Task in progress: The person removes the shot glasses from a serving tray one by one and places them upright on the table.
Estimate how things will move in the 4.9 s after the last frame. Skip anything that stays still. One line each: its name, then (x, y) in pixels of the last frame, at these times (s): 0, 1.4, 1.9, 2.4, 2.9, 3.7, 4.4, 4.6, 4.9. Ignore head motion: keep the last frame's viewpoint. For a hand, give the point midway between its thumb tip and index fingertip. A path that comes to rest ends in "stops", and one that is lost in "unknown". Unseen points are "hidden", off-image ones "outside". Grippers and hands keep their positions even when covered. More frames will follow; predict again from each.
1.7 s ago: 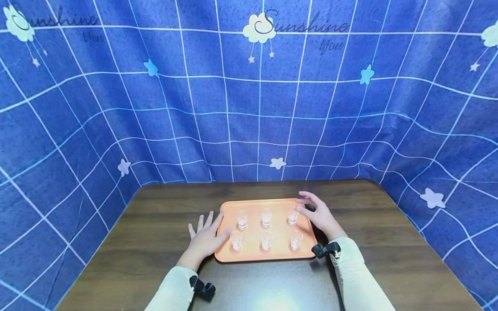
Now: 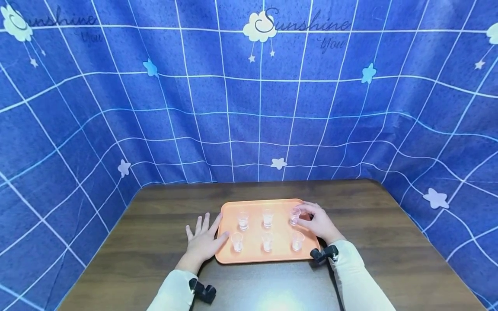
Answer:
clear shot glass: (295, 217) (323, 209) (335, 210) (351, 210) (358, 205) (362, 198) stops
right hand: (289, 215) (317, 208) (329, 209) (346, 208) (355, 203) (363, 194) (340, 199) (324, 204) (310, 212)

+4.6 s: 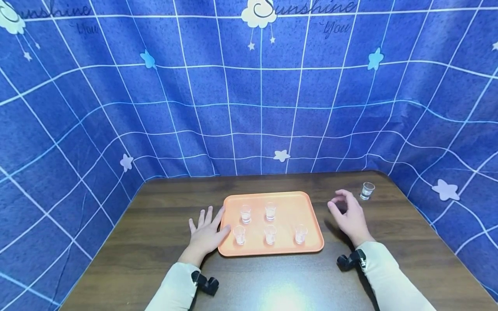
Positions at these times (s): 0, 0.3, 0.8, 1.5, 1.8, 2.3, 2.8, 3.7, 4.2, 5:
clear shot glass: (300, 234) (300, 234) (300, 234) (301, 234) (301, 234) (302, 232) (310, 220) (326, 204) (335, 196) (336, 192)
right hand: (328, 198) (313, 206) (302, 218) (294, 233) (294, 234) (295, 231) (303, 218) (321, 202) (330, 195) (331, 191)

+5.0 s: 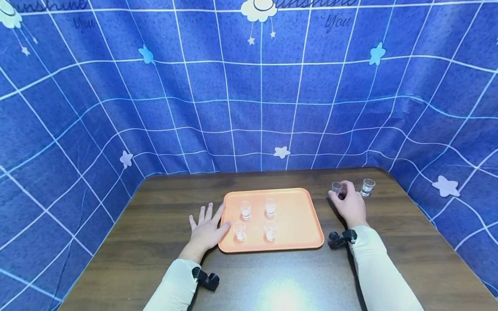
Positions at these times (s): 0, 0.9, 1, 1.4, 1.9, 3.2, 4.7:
right hand: (331, 187) (334, 187) (334, 186) (327, 180) (299, 182) (267, 201) (264, 207)

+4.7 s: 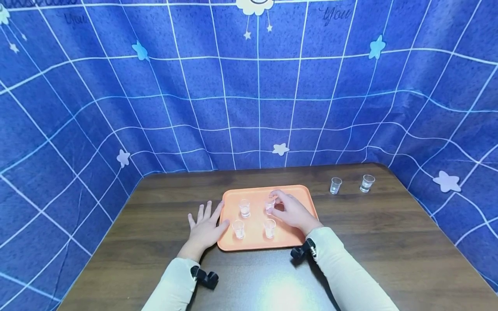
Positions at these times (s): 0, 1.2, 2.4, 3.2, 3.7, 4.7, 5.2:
clear shot glass: (270, 204) (287, 202) (335, 199) (360, 204) (368, 203) (379, 204) (378, 204)
right hand: (263, 205) (280, 202) (330, 196) (355, 201) (364, 201) (375, 203) (374, 202)

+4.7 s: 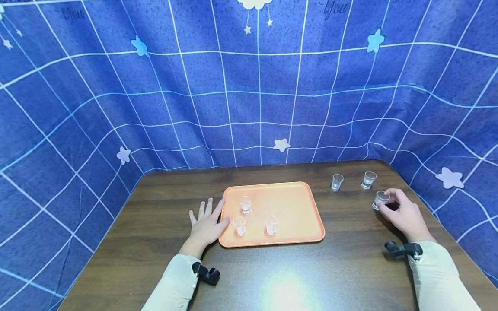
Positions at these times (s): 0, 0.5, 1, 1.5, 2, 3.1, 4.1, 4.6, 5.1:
right hand: (376, 200) (375, 199) (373, 197) (364, 189) (335, 189) (291, 203) (270, 215) (263, 221) (262, 225)

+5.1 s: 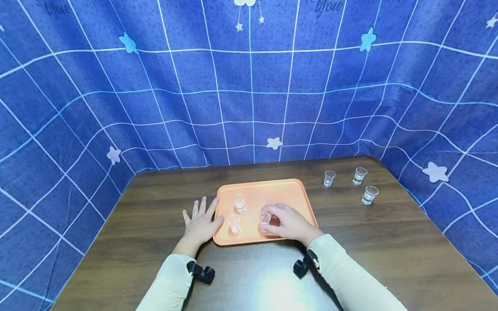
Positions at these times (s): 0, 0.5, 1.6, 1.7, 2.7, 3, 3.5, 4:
clear shot glass: (265, 221) (267, 219) (298, 200) (303, 198) (327, 194) (332, 194) (336, 192) (338, 192)
right hand: (256, 222) (258, 220) (289, 199) (294, 197) (321, 189) (325, 190) (331, 189) (332, 190)

